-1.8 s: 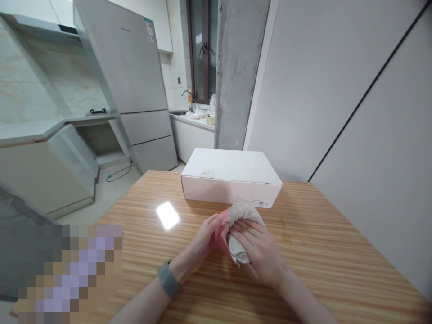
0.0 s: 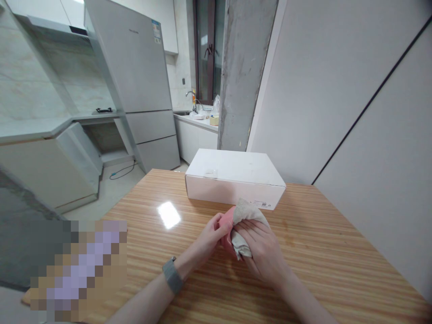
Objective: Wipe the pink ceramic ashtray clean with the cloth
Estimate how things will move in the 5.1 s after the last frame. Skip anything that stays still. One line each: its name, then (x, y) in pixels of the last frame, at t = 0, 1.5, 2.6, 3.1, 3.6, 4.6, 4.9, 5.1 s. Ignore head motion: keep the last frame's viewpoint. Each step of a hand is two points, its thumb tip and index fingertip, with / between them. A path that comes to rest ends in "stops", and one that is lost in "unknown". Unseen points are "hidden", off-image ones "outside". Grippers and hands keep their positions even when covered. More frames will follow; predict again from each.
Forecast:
pink ceramic ashtray: (228, 230) (224, 236) (223, 225) (230, 231) (233, 232) (235, 227) (240, 229) (239, 239)
light grey cloth: (246, 226) (243, 229) (244, 219) (259, 225) (257, 227) (260, 224) (263, 224) (261, 228)
left hand: (232, 222)/(232, 224) (225, 213)/(240, 219) (220, 209)/(224, 205) (216, 206)/(232, 212) (218, 207)/(232, 215) (224, 212)/(236, 215) (225, 213)/(238, 220) (225, 213)/(241, 227)
right hand: (239, 246)/(229, 230) (238, 252)/(228, 233) (246, 237)/(236, 215) (253, 218)/(241, 217) (253, 218)/(244, 215) (257, 217)/(251, 210) (260, 213)/(253, 208) (256, 215)/(248, 213)

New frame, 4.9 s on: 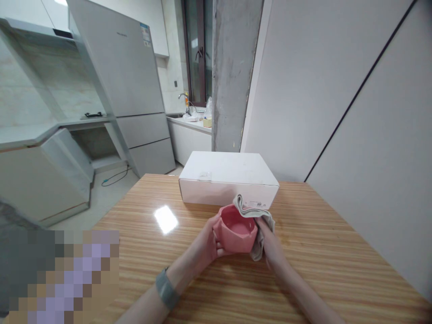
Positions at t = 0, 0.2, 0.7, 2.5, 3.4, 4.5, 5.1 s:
pink ceramic ashtray: (236, 230) (235, 241) (231, 227) (238, 233) (238, 236) stops
left hand: (220, 216)/(234, 221) (220, 216)/(237, 228) (222, 218)/(232, 214) (223, 220)/(234, 221) (221, 220)/(234, 222) (224, 222)/(230, 236) (218, 216)/(229, 235)

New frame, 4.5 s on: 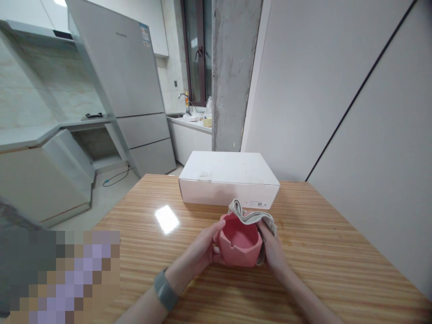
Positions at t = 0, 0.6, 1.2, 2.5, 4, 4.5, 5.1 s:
pink ceramic ashtray: (240, 241) (239, 240) (235, 232) (239, 239) (239, 234) (233, 228) (232, 222)
left hand: (224, 222)/(231, 237) (218, 216)/(229, 236) (220, 220)/(232, 224) (224, 225)/(238, 231) (222, 220)/(236, 227) (236, 234)/(220, 206) (217, 215)/(230, 213)
right hand: (257, 216)/(249, 214) (256, 216)/(248, 214) (255, 218)/(248, 213) (256, 219)/(246, 215) (255, 213)/(248, 211) (255, 219)/(249, 213) (260, 209)/(246, 205)

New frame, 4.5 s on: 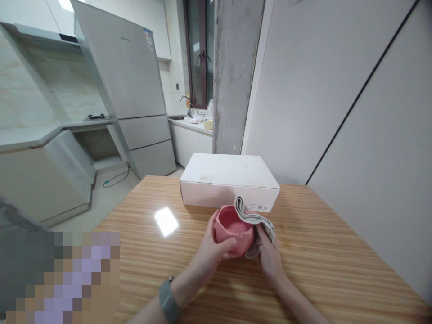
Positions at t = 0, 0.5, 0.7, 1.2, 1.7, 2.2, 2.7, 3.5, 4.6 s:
pink ceramic ashtray: (234, 231) (233, 225) (231, 230) (235, 223) (233, 231) (232, 224) (233, 232) (240, 235) (240, 234)
left hand: (236, 237)/(221, 209) (217, 218)/(231, 216) (225, 222)/(231, 215) (218, 217)/(223, 213) (233, 234)/(219, 211) (218, 217)/(216, 207) (229, 235)/(219, 208) (229, 232)/(222, 210) (233, 242)/(225, 209)
right hand: (256, 222)/(249, 216) (260, 212)/(247, 208) (255, 213)/(241, 209) (259, 217)/(253, 213) (255, 215)/(242, 213) (260, 219)/(252, 215) (258, 220)/(247, 214) (259, 216)/(247, 214) (261, 214)/(249, 212)

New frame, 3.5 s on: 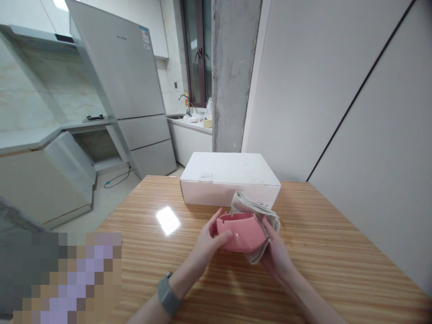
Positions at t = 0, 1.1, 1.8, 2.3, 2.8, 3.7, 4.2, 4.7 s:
pink ceramic ashtray: (241, 232) (242, 232) (233, 227) (242, 232) (227, 225) (232, 229) (239, 226) (235, 231)
left hand: (230, 230)/(222, 208) (235, 239)/(226, 207) (230, 231)/(218, 205) (234, 239)/(228, 208) (230, 230)/(215, 205) (229, 231)/(220, 207) (223, 221)/(222, 207) (227, 231)/(222, 207)

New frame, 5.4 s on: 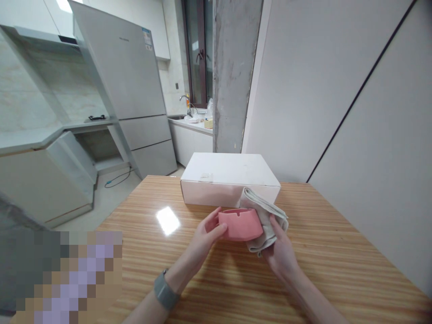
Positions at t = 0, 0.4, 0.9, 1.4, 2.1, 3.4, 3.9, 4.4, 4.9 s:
pink ceramic ashtray: (240, 225) (238, 235) (230, 229) (238, 233) (241, 227) (244, 230) (231, 224) (232, 229) (232, 244)
light grey cloth: (265, 220) (261, 222) (257, 223) (261, 221) (265, 218) hidden (260, 219) (262, 221) (259, 222)
left hand: (226, 223)/(222, 207) (233, 237)/(223, 206) (228, 227)/(216, 207) (230, 233)/(225, 208) (228, 223)/(221, 206) (239, 241)/(223, 204) (232, 231)/(217, 204) (236, 238)/(225, 210) (221, 219)/(239, 230)

